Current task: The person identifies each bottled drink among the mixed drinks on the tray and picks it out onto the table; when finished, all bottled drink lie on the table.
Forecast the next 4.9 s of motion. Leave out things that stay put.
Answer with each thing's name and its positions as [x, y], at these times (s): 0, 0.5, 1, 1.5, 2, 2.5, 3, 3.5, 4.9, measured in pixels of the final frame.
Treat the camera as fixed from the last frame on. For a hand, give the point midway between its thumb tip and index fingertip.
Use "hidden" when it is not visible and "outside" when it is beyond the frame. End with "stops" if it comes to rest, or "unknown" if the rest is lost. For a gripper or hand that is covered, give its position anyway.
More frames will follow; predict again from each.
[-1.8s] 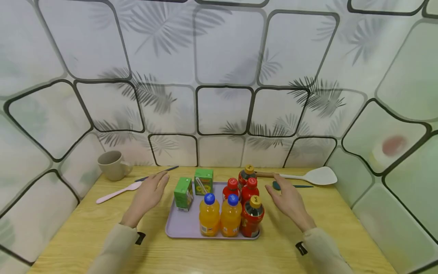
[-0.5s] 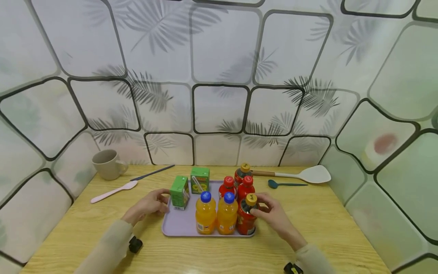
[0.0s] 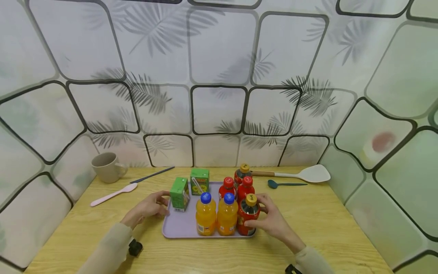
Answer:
iced tea bottle with red label and yellow cap: [248, 215] [250, 214] [271, 203] [291, 197] [303, 193] [312, 191] [319, 192] stops
right hand: [246, 208] [249, 205] [272, 194] [293, 187] [306, 183] [315, 181] [321, 182] [324, 181] [328, 183]

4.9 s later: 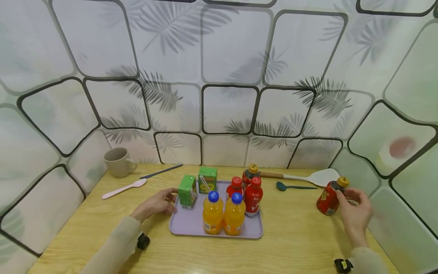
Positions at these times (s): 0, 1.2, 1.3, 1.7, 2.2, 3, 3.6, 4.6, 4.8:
red bottle with red cap: [253, 197] [253, 197] [253, 197] [253, 197] [253, 197] [255, 197] [264, 195] [294, 199] [301, 199]
right hand: [340, 188] [271, 195] [268, 194] [259, 192] [254, 190] [254, 190] [264, 189] [298, 191] [304, 192]

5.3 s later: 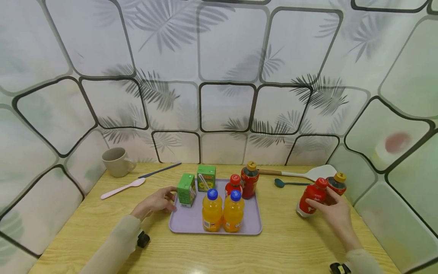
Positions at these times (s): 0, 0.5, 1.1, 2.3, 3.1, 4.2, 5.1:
red bottle with red cap: [312, 198] [322, 200] [337, 204] [345, 207] stops
right hand: [317, 191] [326, 194] [341, 198] [349, 198] [350, 194] [288, 194] [249, 202]

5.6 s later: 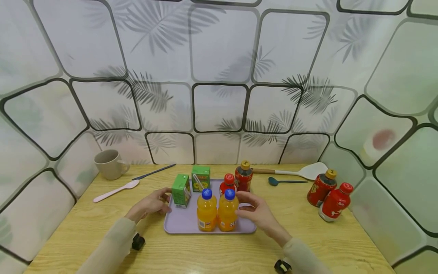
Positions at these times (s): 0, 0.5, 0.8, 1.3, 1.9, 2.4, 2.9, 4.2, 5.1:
orange juice bottle with blue cap: [228, 211] [228, 210] [230, 211] [242, 208] [260, 201] [278, 197] [287, 194] [299, 190] [302, 187]
right hand: [235, 202] [228, 201] [228, 202] [241, 198] [261, 192] [280, 188] [291, 183] [302, 179] [307, 175]

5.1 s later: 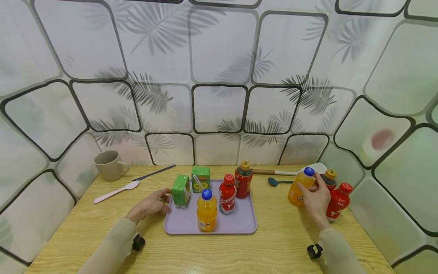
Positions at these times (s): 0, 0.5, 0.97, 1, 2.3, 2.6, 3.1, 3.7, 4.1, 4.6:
right hand: [306, 175] [309, 175] [310, 176] [310, 176] [305, 177] [289, 180] [268, 184] [255, 182] [251, 177] [246, 173]

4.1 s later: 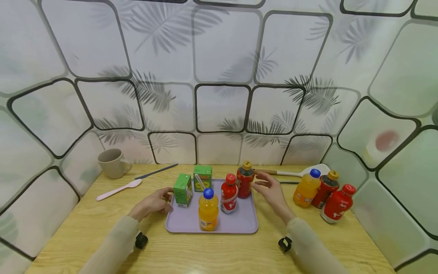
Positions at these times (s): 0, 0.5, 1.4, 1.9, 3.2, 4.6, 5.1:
iced tea bottle with red label and yellow cap: [245, 180] [245, 180] [246, 182] [251, 185] [281, 194] [308, 204] [312, 203]
right hand: [253, 177] [248, 173] [246, 173] [252, 176] [285, 185] [313, 194] [316, 194]

